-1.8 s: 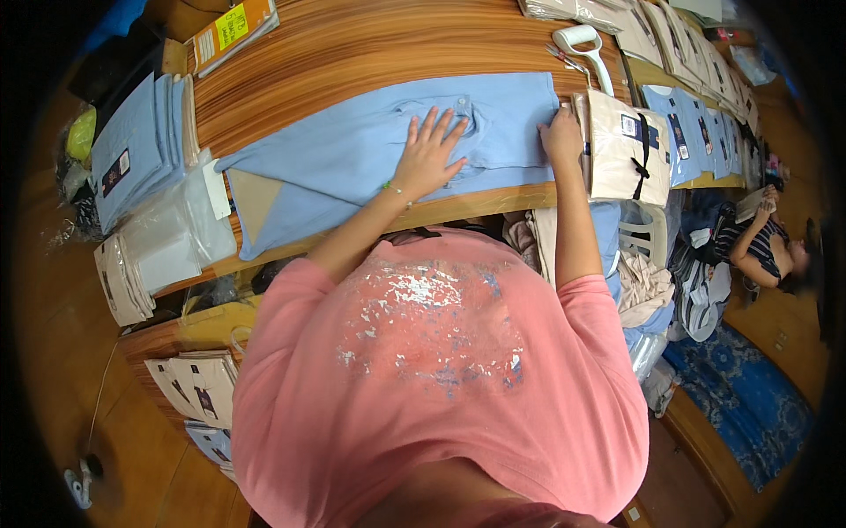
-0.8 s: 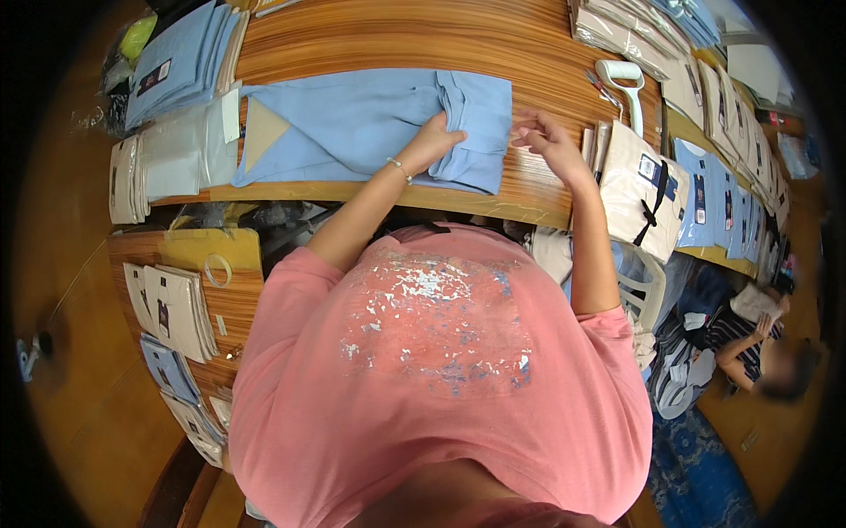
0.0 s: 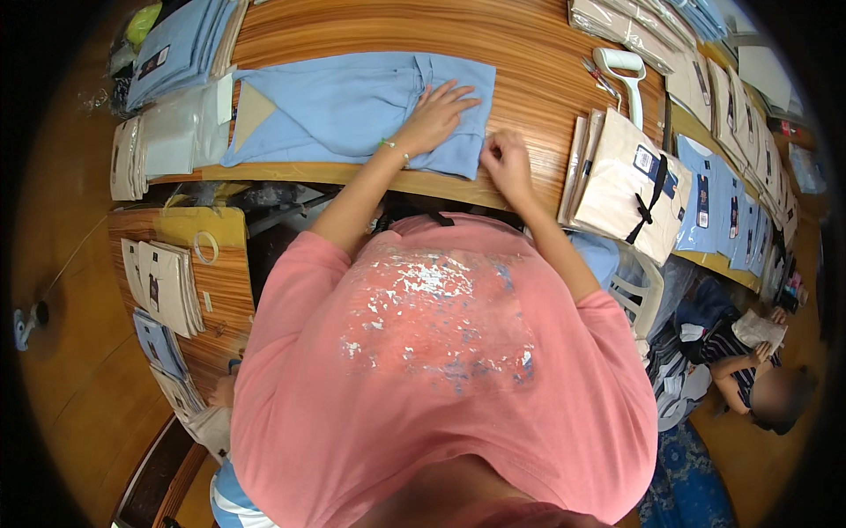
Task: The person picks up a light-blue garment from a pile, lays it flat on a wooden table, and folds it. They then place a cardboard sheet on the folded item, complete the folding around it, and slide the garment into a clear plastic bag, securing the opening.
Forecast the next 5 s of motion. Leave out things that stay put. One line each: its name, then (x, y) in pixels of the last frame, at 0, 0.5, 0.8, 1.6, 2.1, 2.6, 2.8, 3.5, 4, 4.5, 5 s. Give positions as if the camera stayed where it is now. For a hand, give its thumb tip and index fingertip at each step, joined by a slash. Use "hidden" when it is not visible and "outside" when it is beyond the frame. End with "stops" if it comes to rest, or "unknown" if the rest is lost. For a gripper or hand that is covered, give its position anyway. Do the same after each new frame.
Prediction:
light-blue garment: (370, 112) (362, 110) (351, 116) (398, 109) (392, 111) (394, 111) (390, 109) (381, 104) stops
left hand: (458, 117)/(480, 104) (477, 172)/(458, 127) (448, 167)/(446, 159) (324, 109)/(318, 95) (311, 100)/(316, 96) (307, 95)/(316, 93) (306, 92)/(314, 89) (310, 110)/(312, 102) (305, 96)/(317, 98) (324, 112)/(312, 115) (332, 119)/(315, 119)
right hand: (482, 149)/(484, 146) (509, 92)/(478, 73) (491, 102)/(471, 99) (413, 48)/(418, 50) (401, 31)/(400, 40) (399, 30)/(398, 39) (397, 27)/(396, 37) (420, 43)/(408, 31) (401, 45)/(395, 38) (399, 48)/(394, 38) (423, 64)/(425, 57)

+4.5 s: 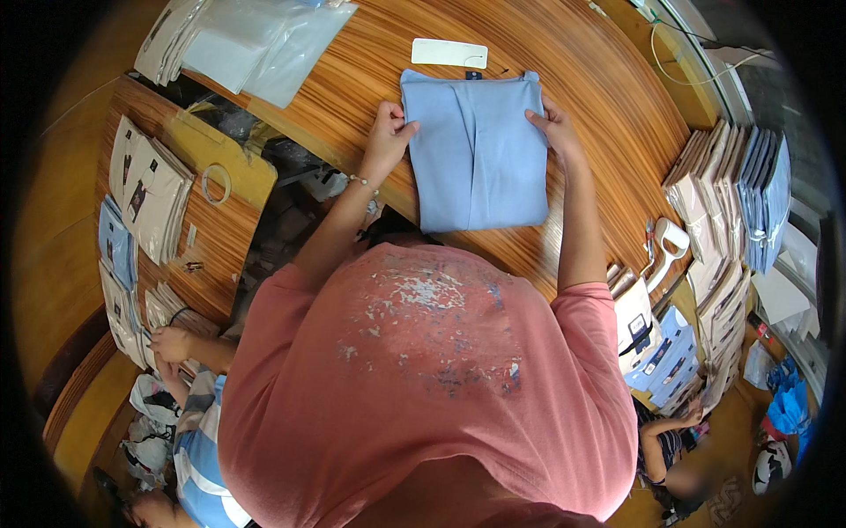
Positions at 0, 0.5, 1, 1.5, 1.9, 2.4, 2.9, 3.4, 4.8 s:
light-blue garment: (476, 153) (474, 152) (472, 154) (472, 150) (467, 151) (465, 148) (470, 153) (563, 191) (500, 201)
left hand: (418, 122)/(403, 115) (422, 135)/(403, 122) (442, 122)/(458, 110) (416, 107)/(411, 87) (427, 102)/(441, 96) (428, 96)/(437, 89) (415, 110)/(405, 95) (475, 139)/(495, 126) (414, 205)/(413, 192)
right hand: (526, 112)/(525, 94) (534, 141)/(538, 133) (497, 184)/(505, 185) (531, 114)/(540, 112) (505, 97)/(527, 94) (510, 100)/(531, 93) (510, 98)/(522, 86) (603, 244)/(618, 235) (497, 271)/(516, 260)

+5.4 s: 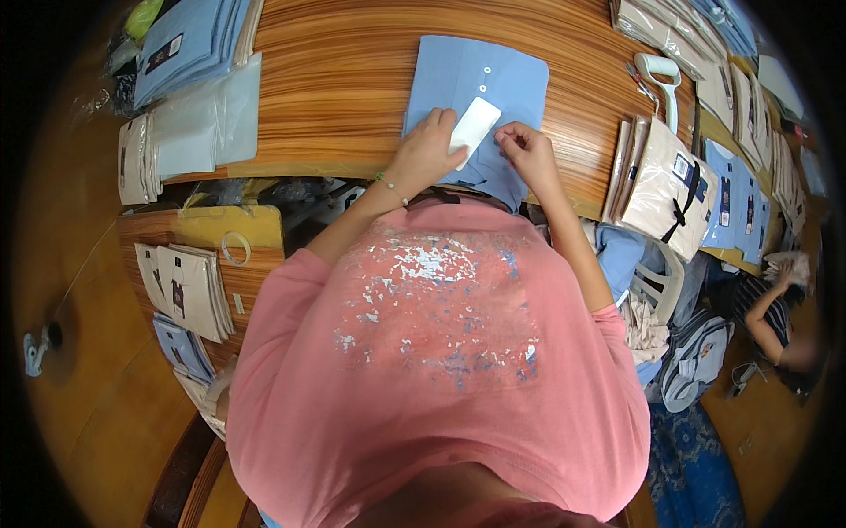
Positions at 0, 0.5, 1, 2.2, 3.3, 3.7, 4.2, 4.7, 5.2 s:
clear plastic bag: hidden hidden hidden (206, 126) (439, 2) (477, 19) outside (475, 6) (472, 20)
navy and white hang tag: (473, 129) (462, 126) (494, 133) hidden (502, 119) stops
left hand: (465, 155)/(455, 123) (452, 145)/(456, 134) (462, 172)/(464, 162) (192, 116)/(188, 118) (441, 56)/(447, 56) (424, 36)/(431, 33) (429, 29)/(425, 25) (426, 51)/(426, 44) (425, 66)/(421, 64)
right hand: (498, 134)/(498, 134) (470, 127)/(468, 127) (501, 127)/(498, 124) (228, 136)/(211, 128) (501, 34)/(501, 28) (547, 60)/(543, 58) (527, 53)/(528, 50) (532, 72)/(534, 73) (532, 79)/(530, 81)

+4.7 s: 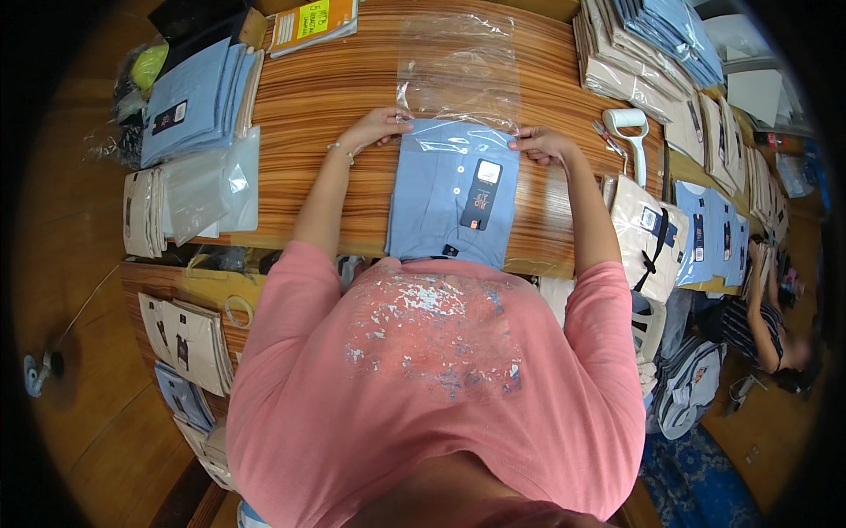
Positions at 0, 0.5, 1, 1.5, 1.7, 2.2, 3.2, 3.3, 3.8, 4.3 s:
clear plastic bag: (457, 82) (454, 97) (454, 107) (453, 110) (453, 114) (451, 122) (450, 151) (449, 161) (446, 177) (445, 197)
left hand: (413, 130)/(413, 120) (412, 146)/(409, 142) (412, 143)/(406, 142) (412, 143)/(407, 139) (412, 143)/(407, 141) (412, 143)/(407, 138) (396, 205)/(401, 195) (396, 226)/(401, 215) (397, 240)/(396, 231) (393, 259)/(390, 256)
right hand: (510, 145)/(512, 145) (509, 153)/(507, 154) (489, 234)/(483, 196) (487, 226)/(478, 193) (487, 215)/(481, 185) (492, 212)/(501, 186) (499, 239)/(493, 231) (496, 252)/(491, 244) (495, 234)/(500, 220) (488, 261)/(492, 253)

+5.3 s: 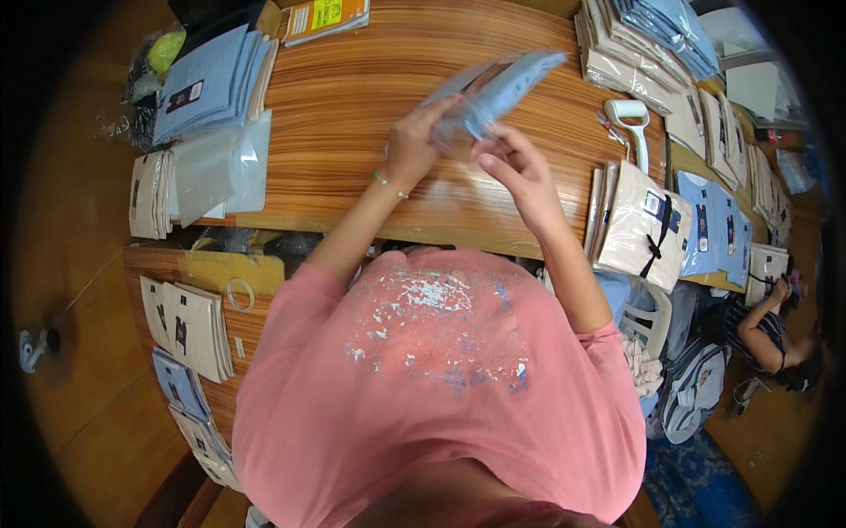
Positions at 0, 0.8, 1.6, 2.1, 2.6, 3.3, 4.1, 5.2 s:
light-blue garment: (492, 92) (485, 106) (478, 113) (479, 121) (475, 120) (488, 116) (486, 104) (488, 105)
clear plastic bag: (486, 98) (481, 114) (473, 120) (474, 125) (470, 125) (484, 124) (483, 118) (484, 118)
left hand: (458, 131)/(448, 92) (457, 174)/(460, 165) (508, 118)/(500, 86) (511, 122)/(523, 104) (515, 133)/(524, 111) (445, 188)/(446, 171) (461, 187)/(467, 164) (490, 168)/(512, 157)
right hand: (490, 153)/(488, 127) (475, 174)/(470, 160) (479, 176)/(477, 158) (529, 144)/(541, 133) (524, 108)/(534, 85) (454, 174)/(447, 137) (473, 148)/(469, 126) (435, 178)/(435, 169)

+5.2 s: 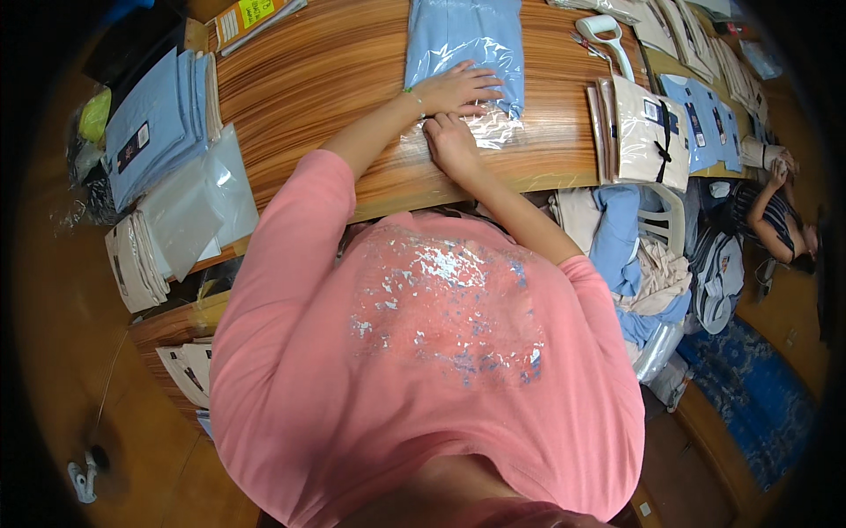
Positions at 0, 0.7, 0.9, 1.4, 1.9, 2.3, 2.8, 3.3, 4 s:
right hand: (432, 136)/(429, 128) (434, 136)/(425, 125) (428, 137)/(425, 126) (426, 134)/(425, 132) (426, 139)/(421, 130) (427, 160)/(420, 148) (464, 150)/(462, 139) (464, 154)/(460, 147) (486, 151)/(486, 142)

